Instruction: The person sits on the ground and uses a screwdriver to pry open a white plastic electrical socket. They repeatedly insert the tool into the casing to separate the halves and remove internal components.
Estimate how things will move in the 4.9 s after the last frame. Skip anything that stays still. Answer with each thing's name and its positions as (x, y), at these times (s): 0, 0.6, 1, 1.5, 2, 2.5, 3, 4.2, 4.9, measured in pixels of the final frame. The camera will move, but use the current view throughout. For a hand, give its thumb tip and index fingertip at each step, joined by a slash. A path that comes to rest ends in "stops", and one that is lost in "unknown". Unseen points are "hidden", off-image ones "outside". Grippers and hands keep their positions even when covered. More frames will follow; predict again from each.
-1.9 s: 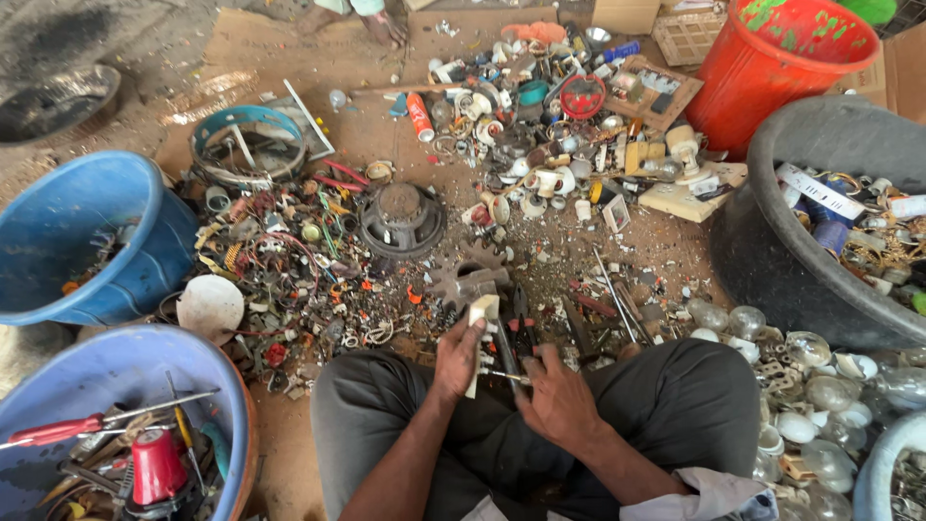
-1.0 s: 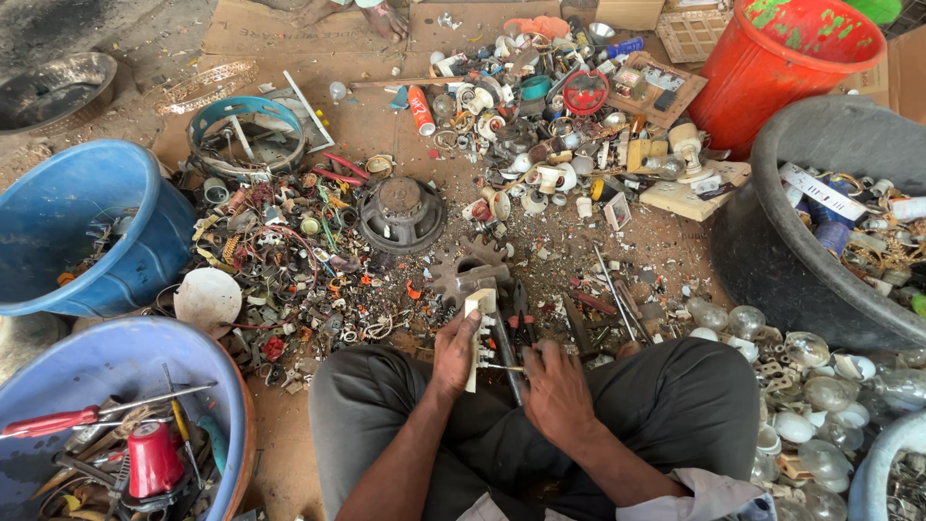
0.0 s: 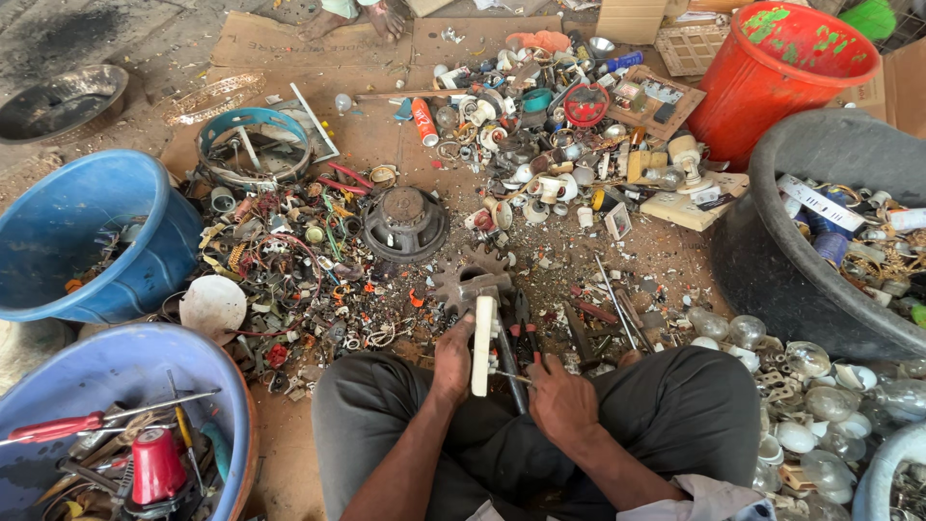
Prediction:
white plastic socket plate: (483, 344) (488, 346) (496, 346) (510, 358) (477, 332) (484, 334) (484, 368) (468, 361) (468, 361)
dark-handled screwdriver: (519, 379) (518, 377) (539, 355) (564, 347) (591, 338) (605, 341) (559, 329) (524, 345) (512, 321)
small socket component: hidden hidden hidden hidden hidden hidden hidden (502, 358) (418, 313)
left hand: (468, 315)/(490, 324) (496, 331)/(502, 318) (502, 333)/(507, 319) (511, 346)/(520, 333) (458, 317)/(488, 310) (487, 327)/(490, 318) (475, 365)/(477, 333) (504, 353)/(507, 357) (438, 308)/(435, 309)
right hand: (533, 389)/(532, 371) (505, 379)/(511, 376) (518, 364)/(513, 369) (561, 338)/(554, 346) (566, 335)/(562, 337) (574, 344)/(570, 342) (535, 337)/(528, 337) (514, 361)/(513, 365) (499, 331)/(502, 338)

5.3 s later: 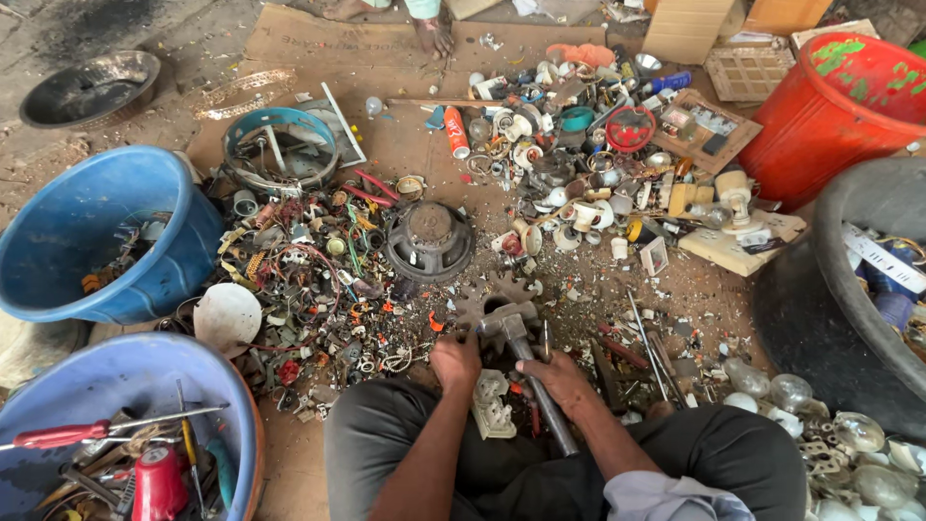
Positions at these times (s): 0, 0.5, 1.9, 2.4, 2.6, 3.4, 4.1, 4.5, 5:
dark-handled screwdriver: (547, 347) hidden hidden hidden hidden hidden (557, 395) (555, 413) hidden
metal hammer: (524, 356) (502, 323) (504, 325) (503, 339) (505, 335) (532, 374) (533, 366) stops
small socket component: (462, 336) hidden hidden hidden hidden (494, 378) (522, 401) (529, 402) (470, 358)
left hand: (473, 335)/(465, 340) (474, 335)/(473, 345) (475, 336)/(473, 341) (474, 339)/(473, 343) (476, 337)/(471, 342) (509, 375)/(509, 371) (525, 401)/(529, 402) (530, 387)/(534, 392) (476, 355)/(480, 363)
right hand: (518, 366)/(522, 365) (509, 367)/(516, 333) (515, 360)/(522, 326) (513, 368)/(520, 333) (512, 365)/(517, 334) (544, 363)/(556, 368) (536, 406)/(533, 418) (538, 416)/(539, 416) (528, 436)/(525, 441)

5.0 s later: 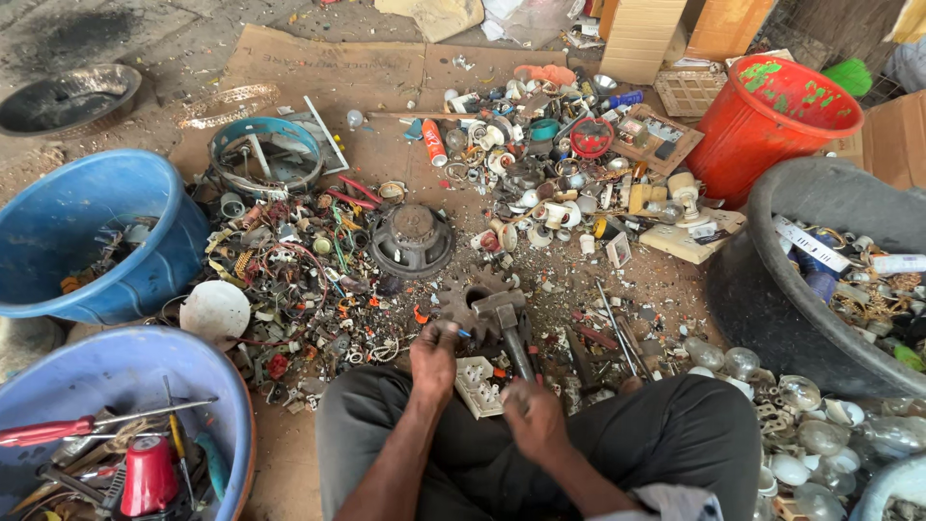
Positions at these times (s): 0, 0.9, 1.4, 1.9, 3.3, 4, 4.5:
white plastic socket plate: (479, 386) (479, 386) (479, 386) (479, 386) (484, 364) (468, 349) (468, 345)
dark-handled screwdriver: hidden hidden (529, 362) hidden (528, 378) (516, 371) (513, 391)
small socket component: (454, 333) (487, 353) (506, 365) hidden hidden hidden hidden
left hand: (459, 330)/(464, 338) (441, 326)/(447, 325) (505, 358)/(509, 358) (511, 362)/(510, 357) (458, 344)/(480, 337) (455, 343)/(474, 336) (452, 337)/(477, 333)
right hand: (510, 394)/(507, 400) (499, 396)/(499, 398) (510, 369)/(510, 368) (519, 373)/(526, 375) (507, 394)/(504, 367) (512, 385)/(509, 366) (508, 400)/(504, 377)

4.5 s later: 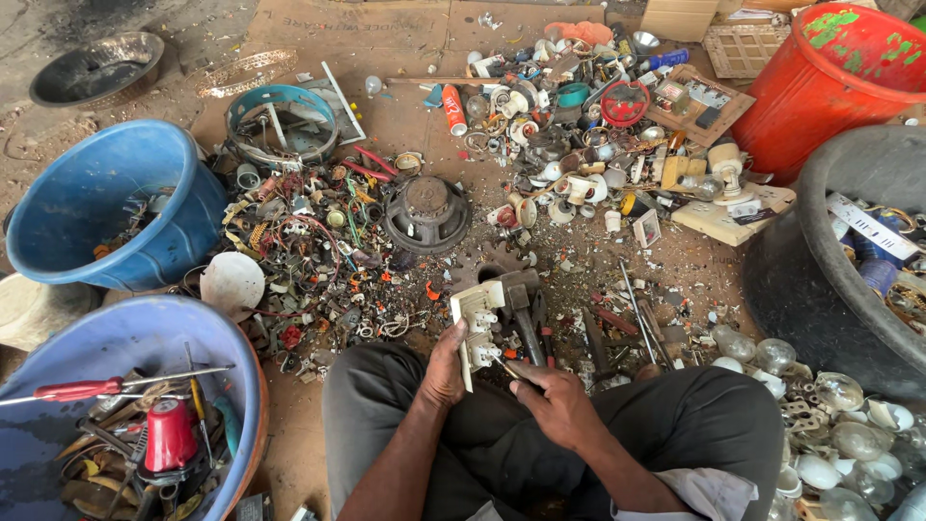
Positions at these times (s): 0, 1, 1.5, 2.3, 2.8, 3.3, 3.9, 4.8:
white plastic socket plate: (477, 329) (488, 335) (493, 341) stops
dark-handled screwdriver: (521, 378) (516, 385) (522, 387) (514, 376) (526, 378) (525, 375) (524, 375) (539, 372)
left hand: (461, 320)/(488, 316) (496, 341)/(500, 315) (504, 349)/(507, 324) (503, 340)/(504, 321) (504, 340)/(501, 315) (489, 326)/(501, 319) stops
right hand: (515, 387)/(512, 363) (516, 391)/(512, 370) (521, 399)/(514, 376) (524, 392)/(520, 374) (527, 387)/(535, 373) (525, 388)/(536, 364) (526, 384)/(533, 368) (539, 376)/(549, 364)

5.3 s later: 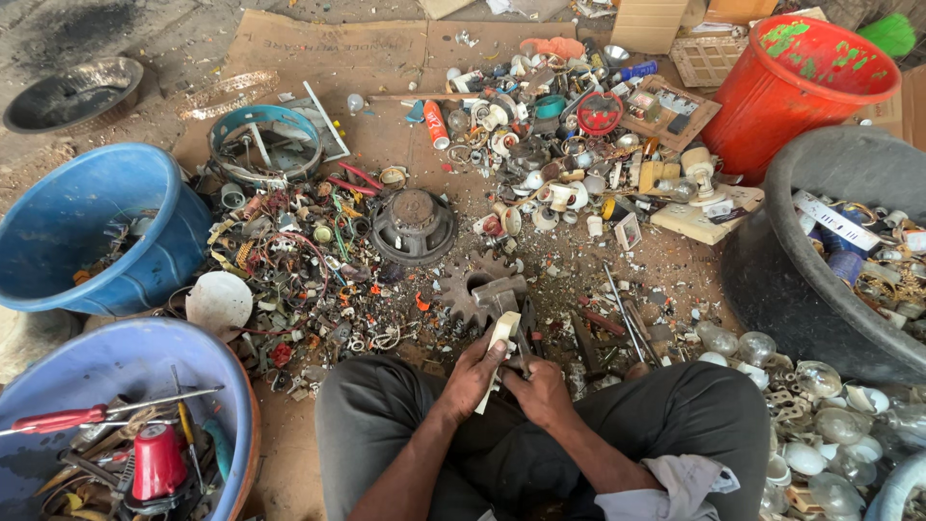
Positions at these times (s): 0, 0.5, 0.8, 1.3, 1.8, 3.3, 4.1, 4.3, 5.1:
white plastic socket plate: (498, 353) (491, 349) (473, 336) (489, 342) (478, 344) (496, 362) (495, 347) stops
dark-handled screwdriver: (522, 365) (578, 342) (566, 350) (543, 367) (517, 386) (526, 410) (511, 392) (502, 383) (507, 390)
left hand: (504, 341)/(503, 323) (477, 329)/(503, 336) (448, 321)/(478, 316) (457, 324)/(504, 323) (447, 331)/(483, 318) (479, 352)/(507, 346) (488, 335)/(504, 324) (484, 334)/(498, 326) (480, 338)/(495, 328)
right hand: (507, 372)/(507, 367) (553, 332)/(551, 336) (591, 351)/(586, 350) (799, 517)/(802, 518) (505, 406)/(505, 378) (519, 412)/(511, 400) (507, 394)/(509, 393) (511, 398)/(513, 391) (502, 396)/(502, 394)

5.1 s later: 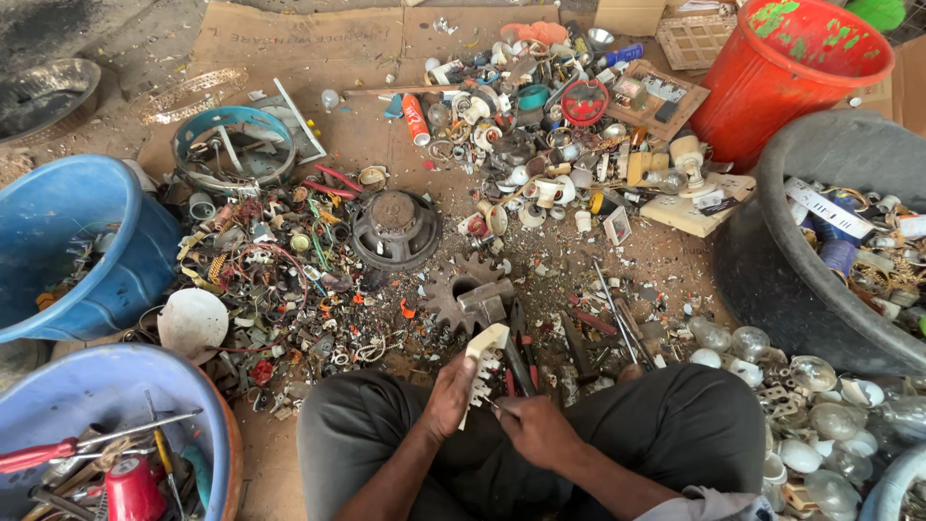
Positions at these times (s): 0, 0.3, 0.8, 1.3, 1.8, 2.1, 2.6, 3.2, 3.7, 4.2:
white plastic socket plate: (482, 366) (473, 365) (474, 377) (460, 368) (459, 364) (461, 365) (475, 364) (488, 388) (485, 372) (484, 376)
dark-handled screwdriver: (502, 410) (489, 401) (500, 410) (511, 420) (510, 423) (508, 419) (513, 418) (515, 425) (509, 443) hidden
left hand: (472, 359)/(488, 344) (461, 353)/(481, 346) (466, 352)/(475, 353) (423, 347)/(469, 341) (413, 342)/(469, 331) (419, 344)/(469, 333) (447, 350)/(478, 347) (486, 380)/(504, 350) (476, 356)/(498, 346) (468, 359)/(492, 354)
right hand: (497, 416)/(497, 413) (503, 421)/(498, 399) (507, 441)/(498, 407) (509, 429)/(499, 409) (509, 426)/(495, 410) (508, 423)/(497, 407) (510, 425)/(504, 400) (508, 431)/(496, 430) (502, 437)/(500, 443) (498, 427)/(497, 417)

